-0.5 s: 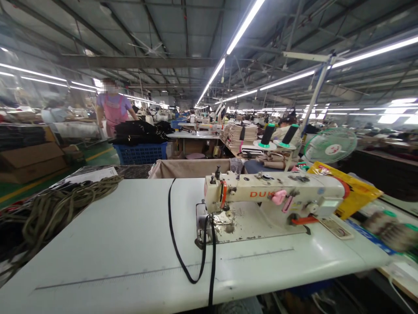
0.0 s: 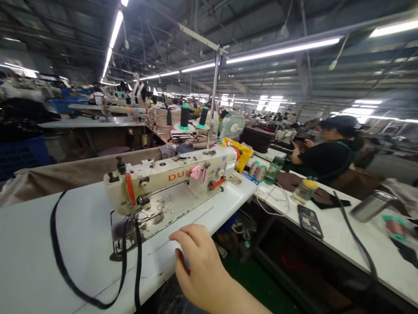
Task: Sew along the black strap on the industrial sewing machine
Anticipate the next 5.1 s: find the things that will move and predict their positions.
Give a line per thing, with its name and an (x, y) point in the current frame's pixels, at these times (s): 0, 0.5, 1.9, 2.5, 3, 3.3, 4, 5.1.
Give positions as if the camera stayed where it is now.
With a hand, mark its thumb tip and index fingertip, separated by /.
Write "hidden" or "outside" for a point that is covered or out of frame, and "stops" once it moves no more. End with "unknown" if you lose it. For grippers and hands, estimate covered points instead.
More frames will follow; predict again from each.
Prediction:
long black strap: (125, 244) (139, 239) (132, 226) (137, 224) stops
right hand: (182, 252)/(170, 240) (185, 251)/(173, 243) (139, 245)/(129, 247) (140, 241)/(127, 240) stops

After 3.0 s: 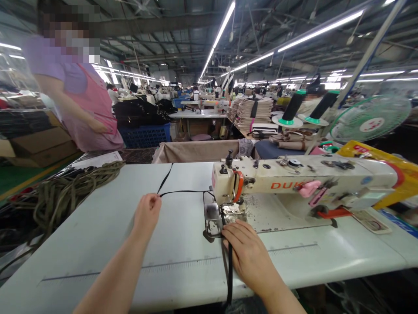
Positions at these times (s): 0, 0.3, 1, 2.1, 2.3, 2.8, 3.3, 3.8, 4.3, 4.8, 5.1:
left hand: (160, 197)/(159, 200) (149, 197)/(146, 200) (165, 196)/(158, 194) (153, 196)/(152, 198) (152, 195)/(150, 199) (152, 196)/(150, 200) stops

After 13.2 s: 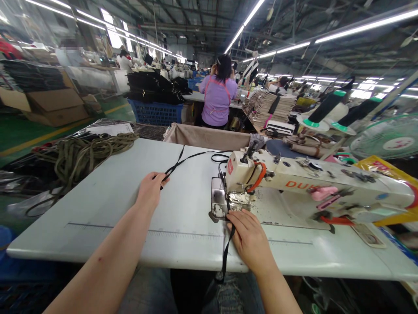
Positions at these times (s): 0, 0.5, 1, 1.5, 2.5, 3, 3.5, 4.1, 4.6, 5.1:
left hand: (166, 173)/(164, 176) (165, 173)/(164, 175) (165, 172)/(163, 176) (166, 172)/(164, 176) (173, 177)/(173, 176) stops

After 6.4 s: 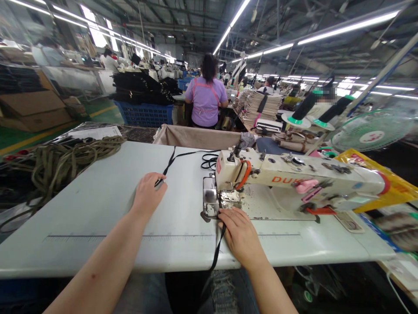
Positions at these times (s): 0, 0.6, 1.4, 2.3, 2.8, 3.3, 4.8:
left hand: (163, 183)/(165, 179) (206, 223)/(206, 218) outside (238, 306)/(236, 311) outside outside (240, 291)/(232, 300)

